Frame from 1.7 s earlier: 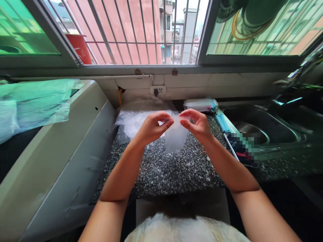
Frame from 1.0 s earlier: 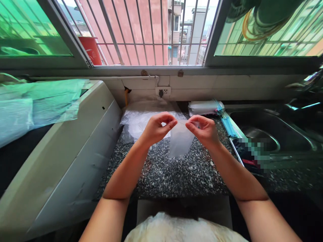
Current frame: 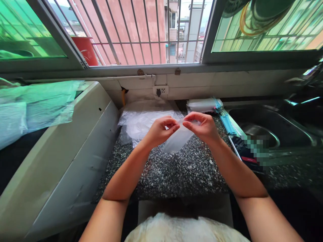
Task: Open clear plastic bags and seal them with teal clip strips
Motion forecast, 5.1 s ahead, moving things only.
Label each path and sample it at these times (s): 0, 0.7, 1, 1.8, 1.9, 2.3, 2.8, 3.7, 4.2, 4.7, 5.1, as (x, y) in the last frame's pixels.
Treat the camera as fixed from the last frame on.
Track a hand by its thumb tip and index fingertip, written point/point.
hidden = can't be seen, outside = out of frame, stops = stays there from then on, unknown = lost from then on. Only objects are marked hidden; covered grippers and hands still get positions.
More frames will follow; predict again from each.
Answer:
small frosted clear plastic bags: (179, 137) (180, 135) (179, 138) (186, 131) (186, 132) (186, 132) (190, 126) (190, 123) (189, 123) (192, 119) (191, 119)
left hand: (180, 126)/(178, 130) (182, 127)/(180, 131) (183, 128)/(181, 132) (183, 128)/(181, 133) (183, 129)/(180, 133) (182, 128)/(181, 133) (183, 130)/(181, 135) (179, 131)/(176, 135) (177, 129)/(174, 134) (174, 131)/(170, 134) (173, 130)/(171, 133)
right hand: (182, 122)/(184, 123) (185, 119)/(188, 119) (184, 122)/(186, 124) (194, 112)/(196, 116) (194, 112)/(196, 116) (194, 113)/(197, 116) (200, 108)/(202, 113) (203, 106)/(204, 111) (203, 106)/(205, 110) (206, 103)/(209, 108) (206, 102)/(210, 107)

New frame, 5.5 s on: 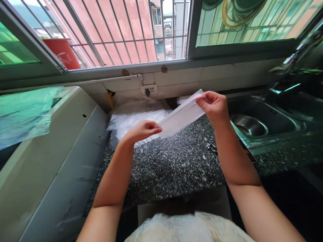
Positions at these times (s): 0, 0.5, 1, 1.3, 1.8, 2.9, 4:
small frosted clear plastic bags: (181, 116) (181, 116) (179, 119) (178, 122) (174, 128) (167, 138) (166, 138)
left hand: (162, 130)/(161, 133) (160, 131)/(159, 135) (163, 129)/(163, 126) (164, 128)/(164, 132) (168, 134)/(166, 134) (167, 129)/(165, 132) (167, 125)/(163, 127)
right hand: (194, 98)/(198, 102) (195, 97)/(199, 100) (191, 100)/(195, 104) (190, 102)/(193, 105) (181, 109)/(185, 113) (172, 120)/(176, 124) (171, 122)/(173, 124)

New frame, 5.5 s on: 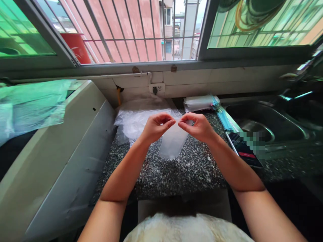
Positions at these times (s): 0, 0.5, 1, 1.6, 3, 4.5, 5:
small frosted clear plastic bags: (173, 139) (174, 138) (172, 137) (172, 137) (170, 133) (176, 130) (173, 128)
left hand: (179, 122)/(174, 125) (179, 122)/(174, 123) (176, 119)/(171, 121) (178, 120)/(172, 122) (175, 120)/(169, 119) (177, 124)/(172, 123) (176, 122)/(170, 123)
right hand: (178, 123)/(180, 126) (178, 123)/(179, 126) (180, 121)/(180, 124) (179, 121)/(179, 124) (182, 120)/(183, 122) (202, 98)/(203, 102) (226, 119)/(227, 120)

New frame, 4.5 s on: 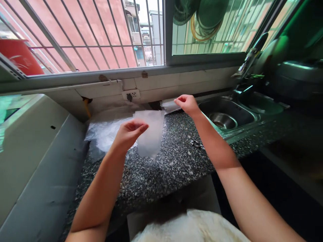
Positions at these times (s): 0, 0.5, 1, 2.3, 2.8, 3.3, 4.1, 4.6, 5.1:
small frosted clear plastic bags: (150, 133) (147, 132) (147, 132) (139, 161) (144, 168) (144, 168) (146, 167) (145, 167) (146, 169)
teal hinged sealing clip: hidden hidden hidden (152, 120) (149, 141) (147, 145) (148, 144) (148, 145) (149, 147)
left hand: (150, 127)/(146, 127) (148, 126)/(144, 127) (148, 126)/(144, 127) (139, 139)/(132, 144) (145, 147)/(144, 152) (143, 151)/(142, 152) (134, 137)/(145, 145) (134, 138)/(141, 145) (137, 139)/(145, 149)
right hand: (173, 100)/(175, 103) (199, 115)/(200, 116) (196, 118)/(202, 117) (160, 128)/(161, 130) (156, 143)/(156, 143) (155, 145)/(155, 144) (155, 144)/(154, 143) (156, 145)/(155, 145) (152, 149)/(155, 147)

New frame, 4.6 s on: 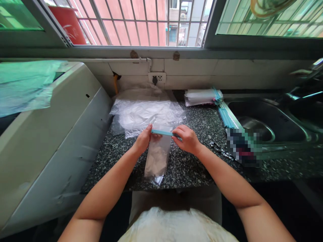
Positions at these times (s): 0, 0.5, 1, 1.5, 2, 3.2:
left hand: (153, 123)/(158, 132) (156, 125)/(161, 137) (158, 125)/(162, 138) (159, 125)/(162, 139) (158, 124)/(161, 138) (155, 124)/(159, 136)

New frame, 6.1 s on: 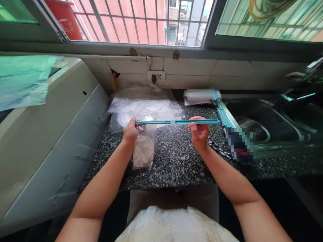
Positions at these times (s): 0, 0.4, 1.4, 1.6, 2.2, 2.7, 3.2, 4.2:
small frosted clear plastic bags: (144, 145) (145, 146) (148, 147) (149, 146) (150, 143) (155, 139) (155, 154) (158, 146)
teal hinged sealing clip: (174, 122) (176, 125) (179, 130) (181, 129) (183, 127) (189, 123) (180, 130) (180, 130)
left hand: (135, 117)/(139, 121) (137, 117)/(141, 122) (142, 113)/(145, 123) (147, 115)/(146, 124) (152, 125)/(148, 127) (157, 133)/(152, 133) (159, 133)/(155, 134) (160, 129)/(153, 134)
right hand: (191, 123)/(192, 121) (180, 129)/(183, 124) (175, 131)/(177, 130) (175, 130)/(177, 129) (178, 128)/(180, 127) (183, 123)/(185, 122) (176, 130)/(177, 130) (175, 131)/(177, 130)

